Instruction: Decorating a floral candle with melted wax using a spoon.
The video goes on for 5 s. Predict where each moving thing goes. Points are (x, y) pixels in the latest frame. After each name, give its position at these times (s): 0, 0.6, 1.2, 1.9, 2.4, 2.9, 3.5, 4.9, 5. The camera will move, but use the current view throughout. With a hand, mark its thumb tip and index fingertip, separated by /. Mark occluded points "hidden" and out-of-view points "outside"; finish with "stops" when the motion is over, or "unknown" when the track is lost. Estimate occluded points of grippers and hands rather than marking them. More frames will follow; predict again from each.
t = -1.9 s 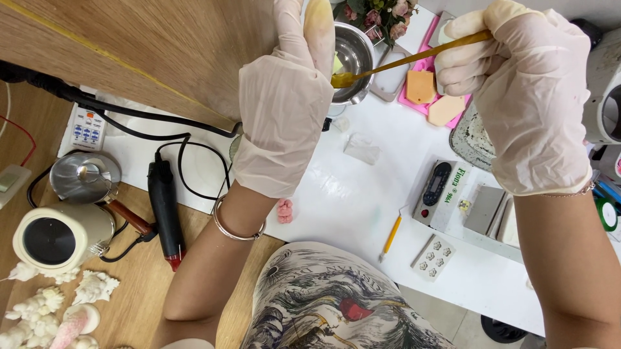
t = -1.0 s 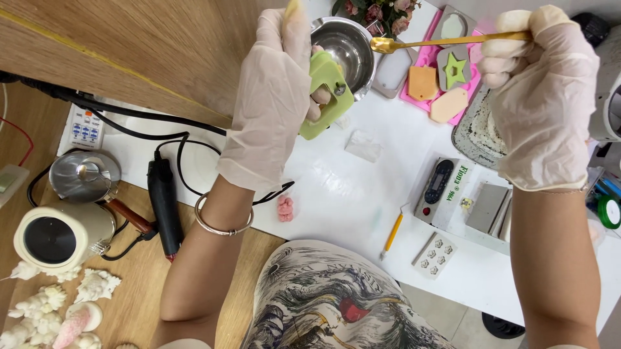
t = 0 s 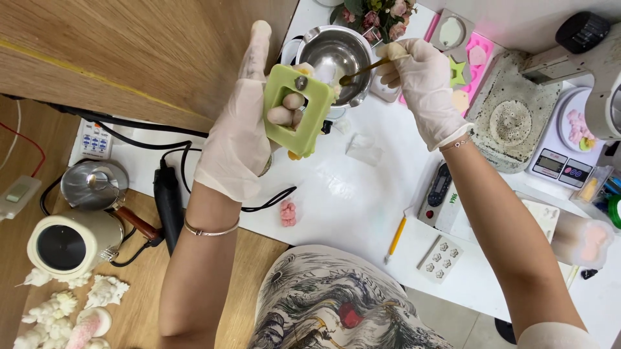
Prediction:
long gold spoon: (369, 68) (388, 54) (432, 39) (424, 36) hidden hidden (364, 85) (345, 84) (345, 84)
green square floral candle: (298, 110) (309, 109) (331, 106) (335, 107) (342, 112) (335, 115) (316, 138) (431, 217) (432, 221)
left hand: (252, 31)/(302, 61) (271, 41)/(340, 83) (288, 59)/(316, 56) (292, 53)/(326, 69) (301, 60)/(336, 72) (295, 78)/(318, 61) (282, 105)/(303, 94) (437, 180)/(444, 181) (439, 176)/(447, 192)
right hand: (392, 44)/(382, 54) (443, 28)/(429, 36) outside/(548, 21) outside/(599, 3) unknown

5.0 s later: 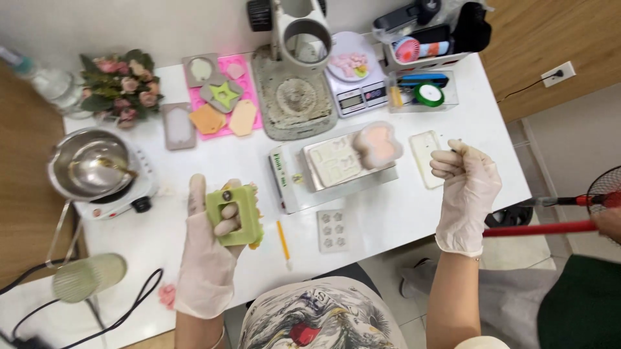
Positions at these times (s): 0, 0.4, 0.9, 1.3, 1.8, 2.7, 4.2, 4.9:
green square floral candle: (234, 215) (250, 240) (232, 331) outside (156, 341) outside (141, 331) (145, 326)
steel melting pot with wire handle: (91, 165) (91, 165) (91, 165) (91, 165) (91, 165) (84, 155) (24, 119) (91, 157)
left hand: (194, 184)/(231, 184) (209, 217)/(250, 207) (167, 340)/(211, 299) outside/(168, 348) (89, 346)/(140, 307) outside/(126, 312) (64, 335)/(124, 294) (69, 330)/(128, 290)
right hand: (469, 148)/(455, 145) (432, 83)/(437, 71) (193, 203)/(192, 211) (160, 203)/(158, 204) (153, 198)/(154, 199) (92, 198)/(84, 211) (48, 143)/(86, 179) (123, 181)/(144, 203)

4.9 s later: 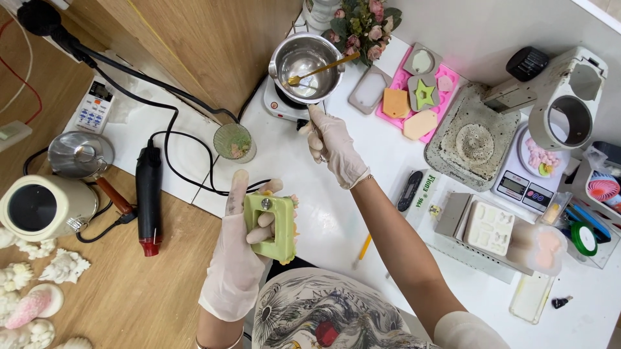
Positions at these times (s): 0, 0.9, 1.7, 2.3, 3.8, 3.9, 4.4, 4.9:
steel melting pot with wire handle: (307, 68) (303, 73) (303, 73) (303, 73) (332, 78) (342, 81) (345, 154) (324, 176)
left hand: (233, 180)/(277, 188) (230, 179)/(275, 189) (229, 178)/(274, 192) (227, 176)/(274, 187) (227, 172)/(270, 183) (231, 171)/(274, 182) (246, 170)/(287, 185) (241, 174)/(278, 188)
right hand: (313, 104)/(306, 131) (333, 125)/(312, 138) (303, 127)/(298, 134) (305, 127)/(296, 135) (333, 149)/(328, 165) (341, 155)/(338, 171) (346, 201)/(343, 220) (330, 218)/(332, 231)

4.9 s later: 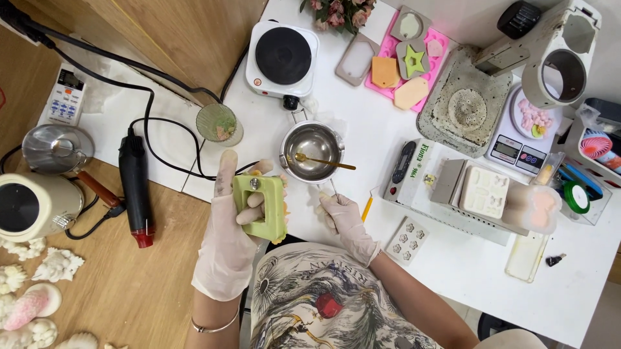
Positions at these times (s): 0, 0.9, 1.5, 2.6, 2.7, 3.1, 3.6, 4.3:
long gold spoon: (325, 162) (326, 150) (314, 154) (311, 174) stops
green square floral candle: (260, 207) (252, 205) (254, 206) (462, 238) (514, 257) (609, 309) outside outside
steel melting pot with wire handle: (312, 152) (302, 160) stops
left hand: (223, 156)/(264, 168) (216, 156)/(259, 172) (217, 162)/(260, 171) (453, 166)/(474, 194) (508, 185)/(515, 202) outside/(605, 244) outside outside
right hand: (323, 196)/(326, 209) (343, 157)/(345, 162) (334, 152)/(339, 157) (539, 256)/(505, 233) (594, 298)/(555, 253) (609, 327)/(599, 284) outside outside/(546, 303)

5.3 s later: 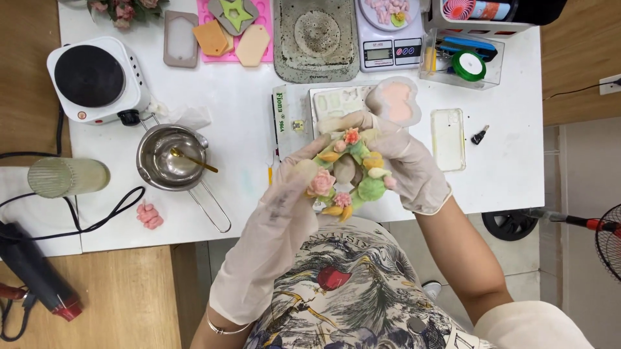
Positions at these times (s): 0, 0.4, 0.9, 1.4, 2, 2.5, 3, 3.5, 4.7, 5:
long gold spoon: (194, 160) (194, 160) (194, 160) (194, 160) (194, 160) (161, 141) (160, 119) (182, 102) (211, 112) (215, 111)
green square floral candle: (349, 174) (354, 163) (353, 190) (254, 262) (238, 200) (239, 195) (240, 201) (228, 199) (210, 196) (210, 197)
left hand: (297, 172)/(328, 141) (303, 165)/(315, 146) (319, 203)/(335, 160) (201, 284)/(248, 231) (211, 204)/(223, 187) (231, 198)/(238, 180) (245, 204)/(239, 184) (235, 202)/(229, 187) (219, 193)/(215, 187) (219, 196)/(216, 189)
right hand: (373, 139)/(347, 125) (384, 115)/(362, 116) (391, 140)/(372, 146) (258, 161)/(259, 157) (249, 189)/(246, 181) (241, 147)/(250, 141) (233, 106)/(231, 99) (238, 97)/(233, 101) (257, 98)/(254, 104) (260, 101)/(256, 106)

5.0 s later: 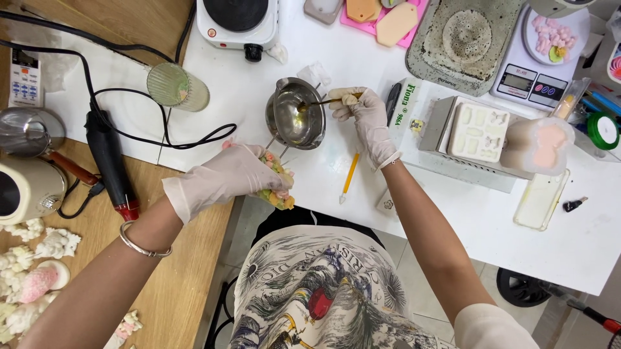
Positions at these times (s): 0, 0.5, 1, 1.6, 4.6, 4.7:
long gold spoon: (328, 101) (325, 120) (327, 125) (329, 129) (472, 137) (445, 120)
green square floral candle: (275, 180) (270, 177) (257, 192) (234, 195) (270, 191) (263, 177)
left hand: (288, 186)/(279, 171) (282, 185)/(275, 170) (256, 198)/(267, 172) (232, 203)/(244, 168) (228, 231)/(269, 137) (244, 228)/(253, 129)
right hand: (346, 91)/(338, 93) (348, 104)/(335, 108) (361, 109)/(344, 110) (379, 114)/(359, 113) outside/(572, 158) (560, 133)/(504, 135)

